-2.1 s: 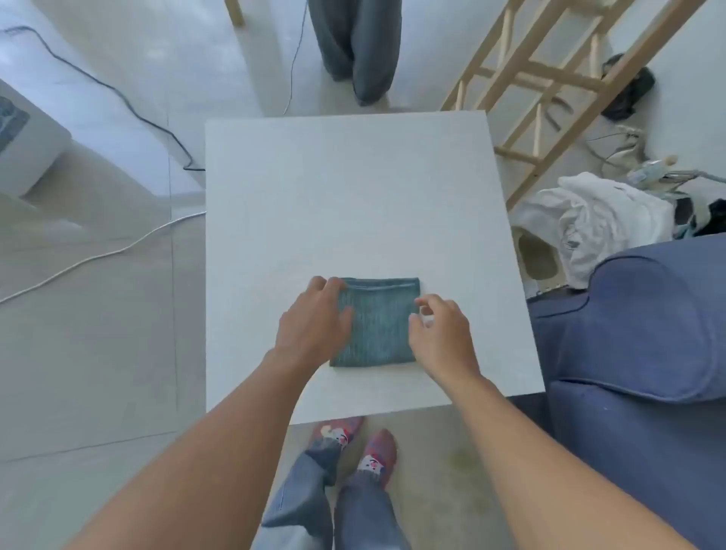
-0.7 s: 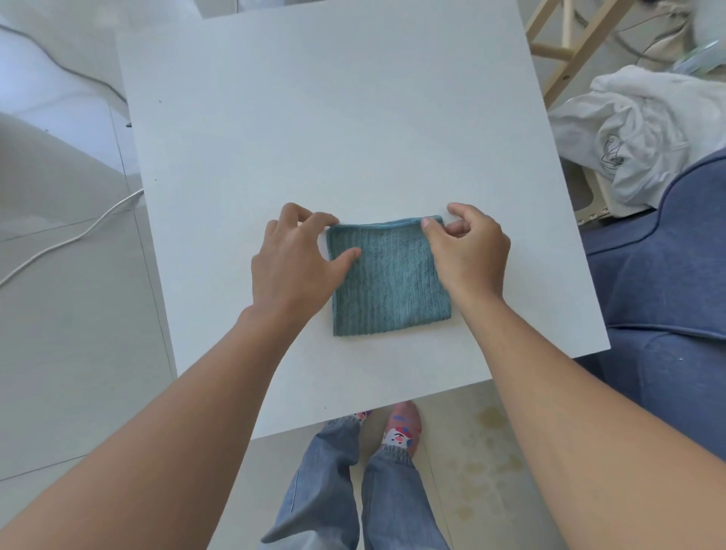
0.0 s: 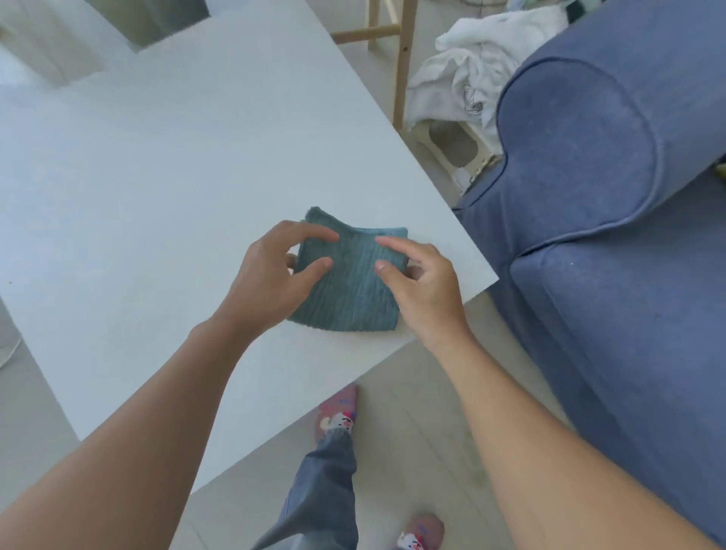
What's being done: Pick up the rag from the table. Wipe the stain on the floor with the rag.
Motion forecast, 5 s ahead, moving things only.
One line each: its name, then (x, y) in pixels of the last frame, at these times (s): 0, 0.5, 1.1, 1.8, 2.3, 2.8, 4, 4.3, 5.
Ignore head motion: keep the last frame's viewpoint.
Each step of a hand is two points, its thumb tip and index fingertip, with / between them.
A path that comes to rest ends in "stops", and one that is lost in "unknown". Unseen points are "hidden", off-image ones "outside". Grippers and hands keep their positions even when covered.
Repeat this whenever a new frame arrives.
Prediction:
folded teal rag: (349, 276) (578, 450) (536, 450) (541, 452) (548, 460) (552, 463) (481, 498) (511, 487) (524, 452)
left hand: (327, 255)/(334, 231) (566, 454)/(593, 406) (525, 442)/(555, 428) (528, 445)/(551, 437) (521, 433)/(554, 427) (480, 407)/(541, 416) (480, 406)/(541, 416) (480, 406)/(541, 416) (480, 406)/(536, 408)
right hand: (381, 261)/(381, 231) (597, 471)/(603, 439) (550, 467)/(556, 451) (552, 475)/(559, 453) (566, 467)/(580, 460) (543, 450)/(564, 439) (482, 475)/(501, 483) (510, 470)/(535, 473) (514, 440)/(534, 428)

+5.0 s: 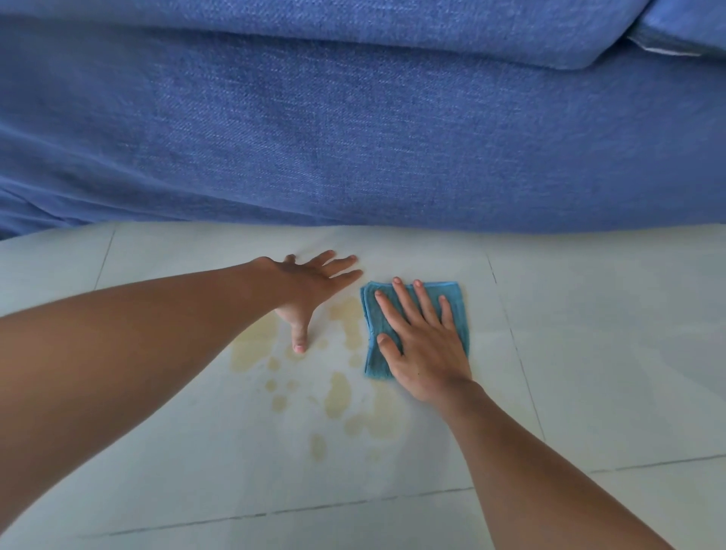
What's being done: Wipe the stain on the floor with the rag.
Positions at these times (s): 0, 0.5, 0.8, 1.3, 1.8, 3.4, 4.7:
folded teal rag: (415, 329) (435, 424) (415, 458) (417, 413) (390, 307) (369, 445) (452, 376)
left hand: (295, 353)/(359, 267) (296, 351)/(356, 270) (285, 368)/(340, 283) (157, 409)/(220, 290) (137, 409)/(208, 288) stops
right hand: (384, 333)/(384, 288) (393, 407)/(425, 367) (369, 436)/(408, 400) (377, 399)/(409, 359) (369, 308)/(357, 272) (317, 444)/(357, 404) (417, 361)/(450, 336)

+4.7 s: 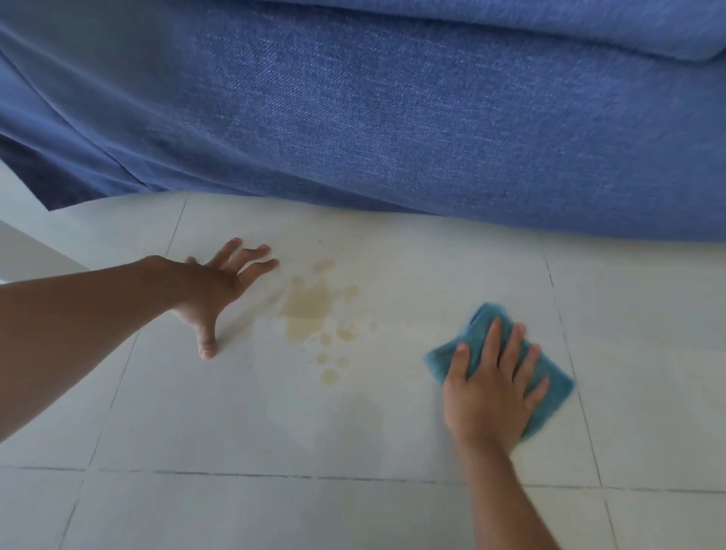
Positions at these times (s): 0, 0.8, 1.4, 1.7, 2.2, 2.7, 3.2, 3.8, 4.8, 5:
folded teal rag: (499, 372) (389, 384) (376, 358) (420, 352) (396, 336) (393, 346) (390, 335) (343, 279) (341, 309) (372, 310)
left hand: (202, 368)/(273, 260) (237, 357)/(276, 258) (233, 312)/(250, 262) (191, 308)/(216, 263) (229, 356)/(227, 302) (184, 329)/(147, 285) (213, 348)/(200, 293) (146, 371)/(124, 332) (195, 361)/(186, 306) (212, 357)/(210, 301)
right hand: (465, 352)/(499, 332) (346, 377)/(375, 337) (336, 351)/(366, 314) (384, 336)/(420, 307) (360, 325)/(392, 290) (355, 334)/(386, 298) (351, 325)/(381, 287) (313, 280)/(312, 244) (313, 311)/(310, 270) (346, 312)/(350, 272)

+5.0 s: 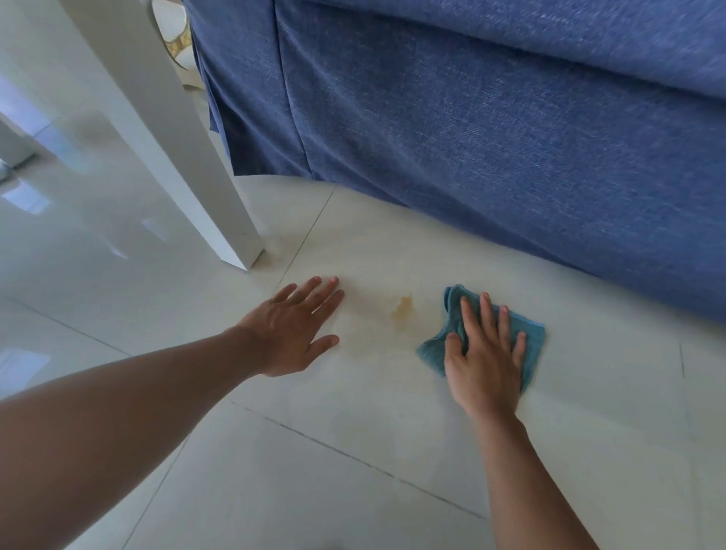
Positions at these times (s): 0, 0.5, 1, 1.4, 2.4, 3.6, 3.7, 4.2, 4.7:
folded teal rag: (482, 339) (444, 313) (460, 321) (437, 387) (390, 336) (442, 338) (442, 337) (464, 361) (574, 446)
left hand: (337, 335)/(342, 286) (325, 343)/(331, 289) (322, 356)/(325, 287) (310, 398)/(323, 287) (311, 345)/(314, 285) (303, 322)/(314, 283) (318, 316)/(329, 280) (433, 365)/(452, 323) (540, 429)/(576, 393)
right hand: (456, 334)/(468, 297) (417, 306)/(428, 270) (426, 309)/(446, 276) (400, 381)/(423, 345) (351, 325)/(377, 291) (409, 326)/(432, 293) (438, 323)/(450, 300) (435, 367)/(465, 331) (608, 461)/(623, 436)

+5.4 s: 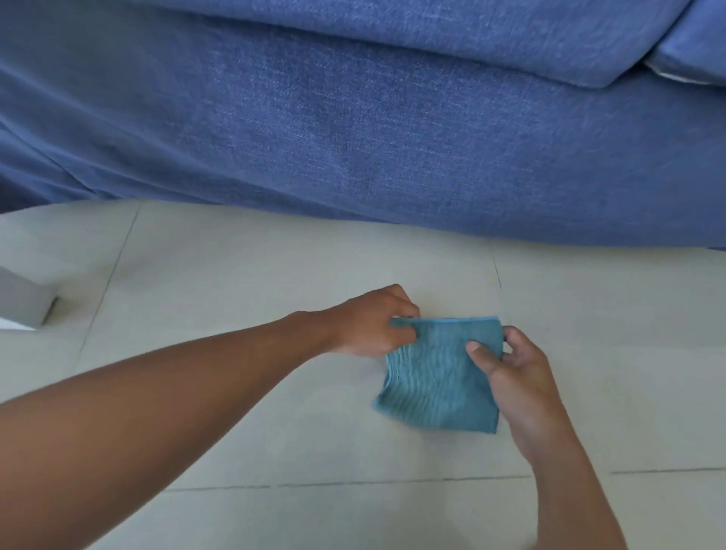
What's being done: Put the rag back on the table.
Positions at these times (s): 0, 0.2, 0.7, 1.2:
folded teal rag: (442, 374) (395, 302) (202, 239) hidden
left hand: (411, 330)/(406, 338) (361, 257)/(367, 262) (166, 212)/(163, 169) unknown
right hand: (471, 339)/(474, 336) (417, 294)/(419, 262) (232, 223)/(205, 172) unknown

